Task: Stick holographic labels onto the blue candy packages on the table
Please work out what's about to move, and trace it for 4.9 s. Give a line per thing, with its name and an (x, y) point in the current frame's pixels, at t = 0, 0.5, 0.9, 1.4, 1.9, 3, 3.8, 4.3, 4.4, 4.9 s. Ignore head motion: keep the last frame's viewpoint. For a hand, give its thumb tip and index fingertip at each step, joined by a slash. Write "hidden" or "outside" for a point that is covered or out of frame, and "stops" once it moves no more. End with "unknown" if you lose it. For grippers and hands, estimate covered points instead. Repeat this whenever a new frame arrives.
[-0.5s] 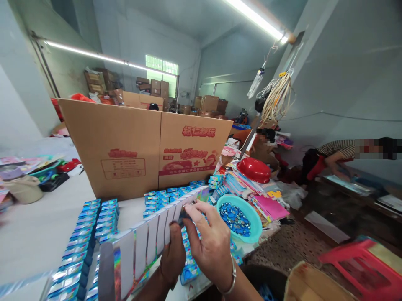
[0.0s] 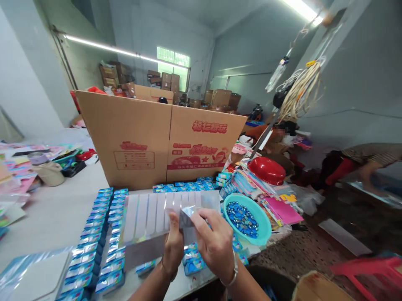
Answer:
holographic label sheet: (144, 221) (135, 215) (130, 212) stops
holographic label strip: (188, 213) (189, 236) (199, 249) (197, 269) (195, 265) (194, 261) (190, 243) (193, 245) (193, 247) (188, 241)
right hand: (198, 222)/(189, 216) (204, 227)/(202, 227) (203, 247)/(209, 238) (201, 263)/(204, 248) (199, 259)/(200, 244) (201, 256)/(203, 245) (197, 248)/(199, 247) (198, 249)/(199, 254) (196, 248)/(197, 252) (189, 238)/(192, 241)

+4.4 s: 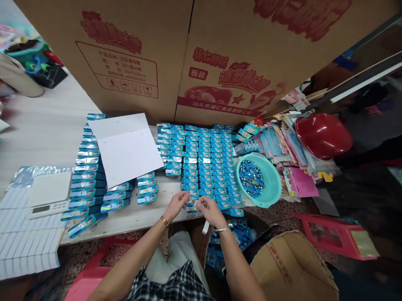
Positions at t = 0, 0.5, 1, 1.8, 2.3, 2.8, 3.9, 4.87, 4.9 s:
holographic label strip: (194, 201) (190, 196) (187, 187) (187, 186) (187, 186) (187, 187) (186, 178) stops
left hand: (189, 193)/(191, 193) (184, 186)/(190, 196) (185, 185)/(185, 191) (182, 185)/(183, 187) (182, 185)/(183, 187) (177, 183)/(177, 186) (180, 178)/(181, 180) stops
right hand: (197, 203)/(198, 207) (193, 196)/(195, 198) (193, 188)/(192, 190) (192, 185)/(192, 183) (192, 184)/(195, 180) (196, 181)/(199, 182) (194, 178)/(191, 170) stops

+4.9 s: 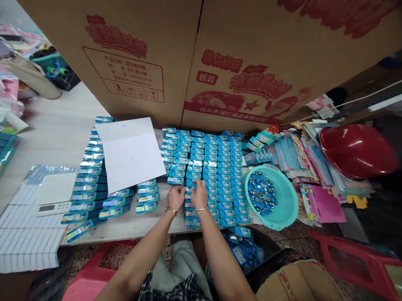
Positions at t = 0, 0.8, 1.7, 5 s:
left hand: (185, 188)/(184, 191) (185, 189)/(184, 194) (188, 189)/(187, 190) (272, 127)/(259, 131)

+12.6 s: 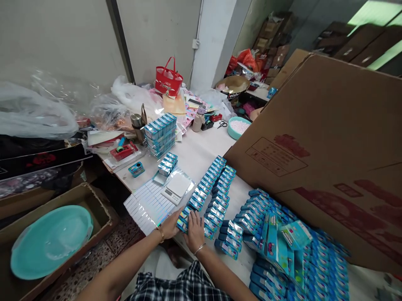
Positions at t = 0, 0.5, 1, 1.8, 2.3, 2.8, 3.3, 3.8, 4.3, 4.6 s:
display tray of blue candy packages: (166, 166) (166, 166) (166, 166) (166, 166) (165, 169) (165, 168) (165, 167) (166, 167) (158, 167) (154, 170)
small stack of blue candy packages: (184, 221) (183, 220) (182, 219) (165, 207) (156, 177) (156, 174) (157, 174) (158, 174) (150, 174) (145, 178)
left hand: (183, 227)/(185, 208) (181, 227)/(187, 207) (176, 229)/(183, 210) (151, 205)/(150, 197) (152, 181)/(153, 176) (156, 182)/(153, 173) (157, 181)/(151, 174) (158, 181)/(151, 174) (152, 182)/(140, 171) (140, 184)/(128, 174)
right hand: (185, 233)/(187, 214) (183, 232)/(186, 206) (184, 227)/(186, 209) (168, 215)/(171, 198) (156, 182)/(157, 169) (157, 177)/(155, 169) (157, 178)/(157, 169) (159, 177)/(159, 170) (149, 179)/(158, 166) (148, 177)/(160, 169)

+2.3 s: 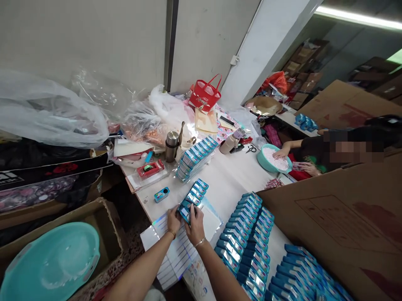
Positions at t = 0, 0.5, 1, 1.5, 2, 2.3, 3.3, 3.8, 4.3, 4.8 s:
display tray of blue candy packages: (193, 197) (194, 197) (194, 196) (195, 196) (188, 197) (182, 199) (171, 199) stops
small stack of blue candy packages: (186, 211) (187, 207) (187, 206) (187, 206) (179, 206) (173, 209) (159, 210) stops
single blue candy package: (161, 195) (161, 195) (161, 195) (161, 195) (161, 195) (161, 195) (133, 205) (106, 228) (77, 254) (77, 254)
left hand: (179, 212)/(179, 205) (184, 216)/(180, 202) (184, 213)/(178, 201) (184, 213)/(178, 202) (179, 215)/(168, 199) (166, 215)/(155, 201) (134, 206)/(127, 202) unknown
right hand: (188, 220)/(192, 204) (189, 214)/(189, 202) (189, 214)/(190, 202) (190, 212)/(190, 201) (180, 215)/(193, 200) (180, 212)/(192, 201) (174, 203)/(181, 201) (184, 250)/(183, 253) (196, 278)/(192, 279) outside

